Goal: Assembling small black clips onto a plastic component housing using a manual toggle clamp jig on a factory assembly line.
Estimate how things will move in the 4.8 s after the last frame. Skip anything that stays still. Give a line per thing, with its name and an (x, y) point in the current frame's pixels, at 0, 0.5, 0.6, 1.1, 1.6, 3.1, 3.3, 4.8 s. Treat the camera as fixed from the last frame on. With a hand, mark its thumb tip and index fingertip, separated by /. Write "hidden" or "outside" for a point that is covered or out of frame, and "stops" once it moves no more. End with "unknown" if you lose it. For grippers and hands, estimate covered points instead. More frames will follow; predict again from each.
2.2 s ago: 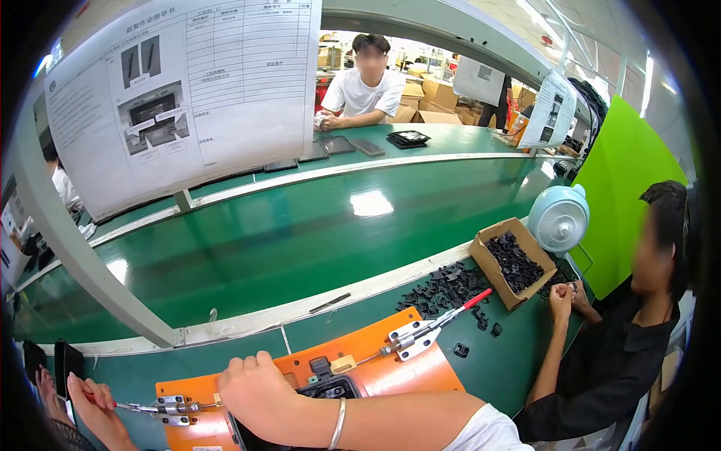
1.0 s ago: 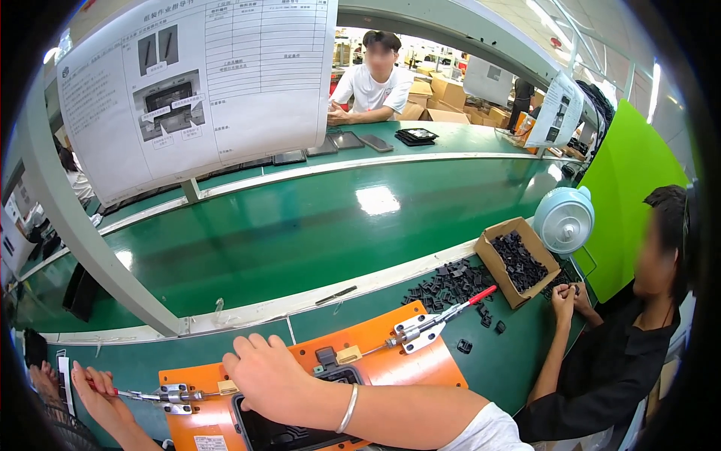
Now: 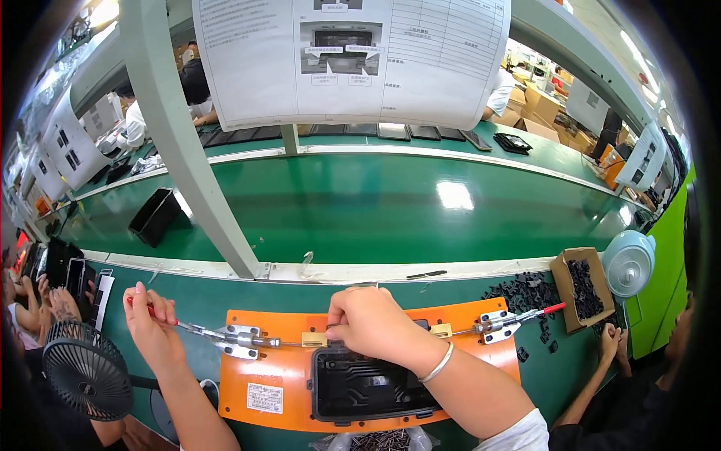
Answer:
right hand: (332, 333)/(339, 325) (332, 355)/(333, 318) (330, 350)/(333, 312) (328, 351)/(332, 313) (326, 353)/(333, 316) (314, 351)/(317, 330) (314, 349)/(320, 331) (323, 355)/(333, 327)

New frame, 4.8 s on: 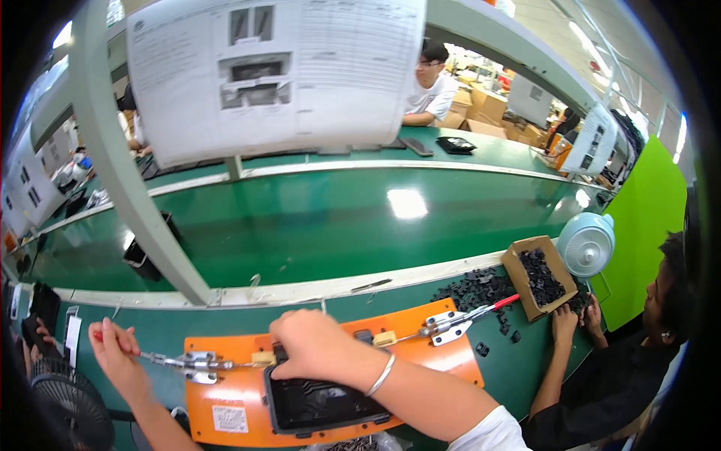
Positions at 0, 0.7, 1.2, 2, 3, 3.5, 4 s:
red-handled toggle clamp lever: (124, 348) (129, 344) (132, 341) (132, 344) (130, 340) (144, 346) (138, 356)
left hand: (102, 320)/(109, 332) (107, 317)/(114, 330) (113, 315)/(119, 330) (107, 318)/(115, 330) (111, 317)/(117, 327) (123, 331)/(125, 330) (290, 345)/(288, 328)
right hand: (280, 372)/(285, 345) (292, 370)/(291, 328) (294, 358)/(300, 339) (289, 367)/(286, 323) (289, 368)/(291, 329) (286, 363)/(294, 317) (469, 300)/(476, 295)

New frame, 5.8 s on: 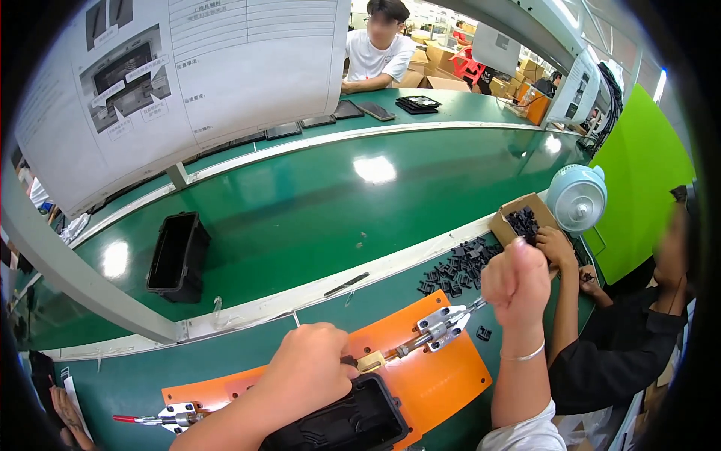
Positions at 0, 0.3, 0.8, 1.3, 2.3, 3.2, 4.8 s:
red-handled toggle clamp lever: (505, 282) (438, 334) (422, 337) (511, 282) stops
left hand: (350, 369)/(340, 360) (348, 368)/(338, 362) (348, 370)/(336, 351) (135, 434)/(132, 434) (95, 391)/(114, 411) (133, 401)/(115, 390) unknown
right hand: (516, 241)/(513, 290) (393, 329)/(424, 345) (380, 342)/(407, 334) (286, 419)/(252, 366) (274, 406)/(269, 369) (482, 314)/(495, 290) (353, 233)/(360, 205)

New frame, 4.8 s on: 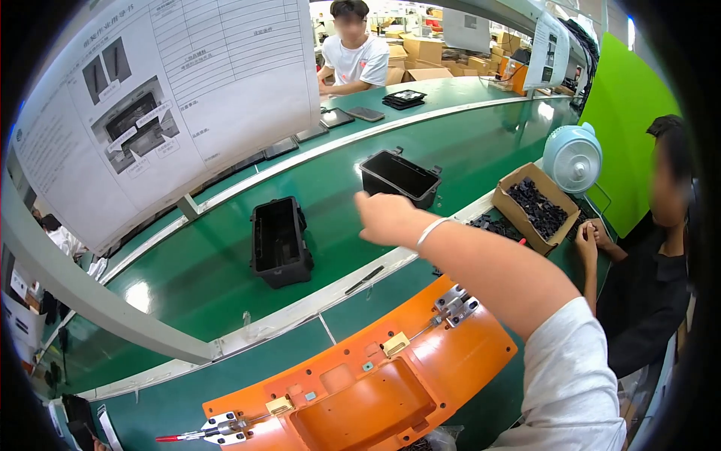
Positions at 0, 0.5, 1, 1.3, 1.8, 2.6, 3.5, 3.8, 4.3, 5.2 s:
black plastic housing: (281, 241) (281, 241) (311, 243) (326, 261) (361, 413) stops
right hand: (364, 232)/(366, 204) (313, 243)/(309, 238) (314, 260)/(305, 252) (324, 304)/(313, 290) outside (387, 450)/(380, 422) outside/(387, 430) stops

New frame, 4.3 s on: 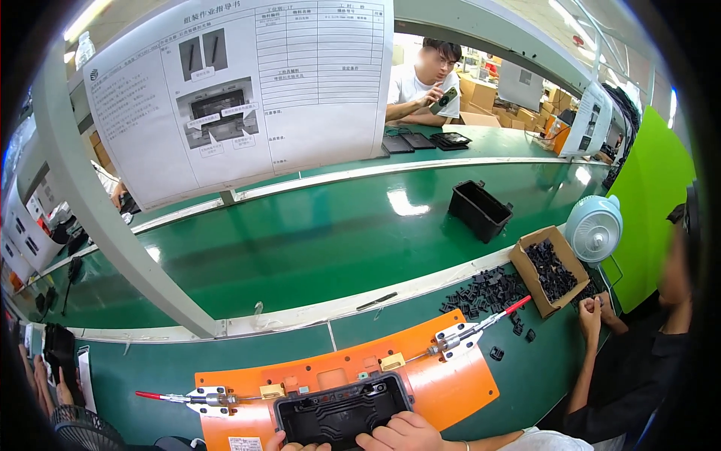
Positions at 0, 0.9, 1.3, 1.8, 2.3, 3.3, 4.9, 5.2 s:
left hand: outside/(327, 447) outside/(325, 444) outside/(323, 445) outside/(325, 446) outside/(325, 444) outside/(329, 441) outside/(338, 440) outside
right hand: outside/(363, 438) outside/(361, 435) outside/(365, 440) outside/(365, 437) outside/(362, 436) outside/(368, 434) outside/(377, 430) outside

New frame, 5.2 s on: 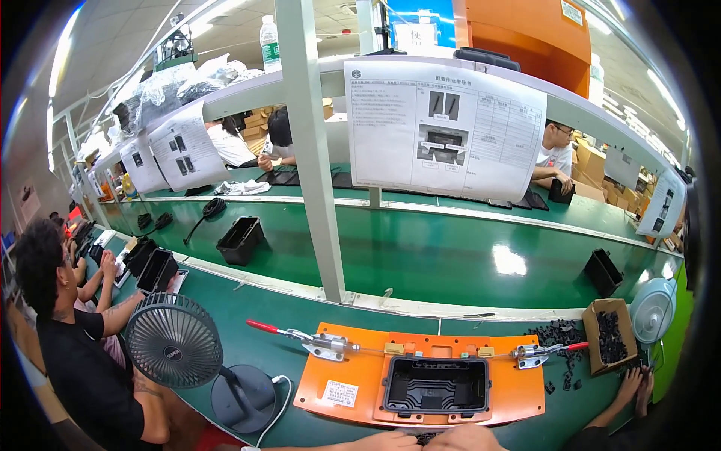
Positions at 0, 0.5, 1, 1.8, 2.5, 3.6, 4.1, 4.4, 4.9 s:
right hand: outside/(433, 444) outside outside outside outside stops

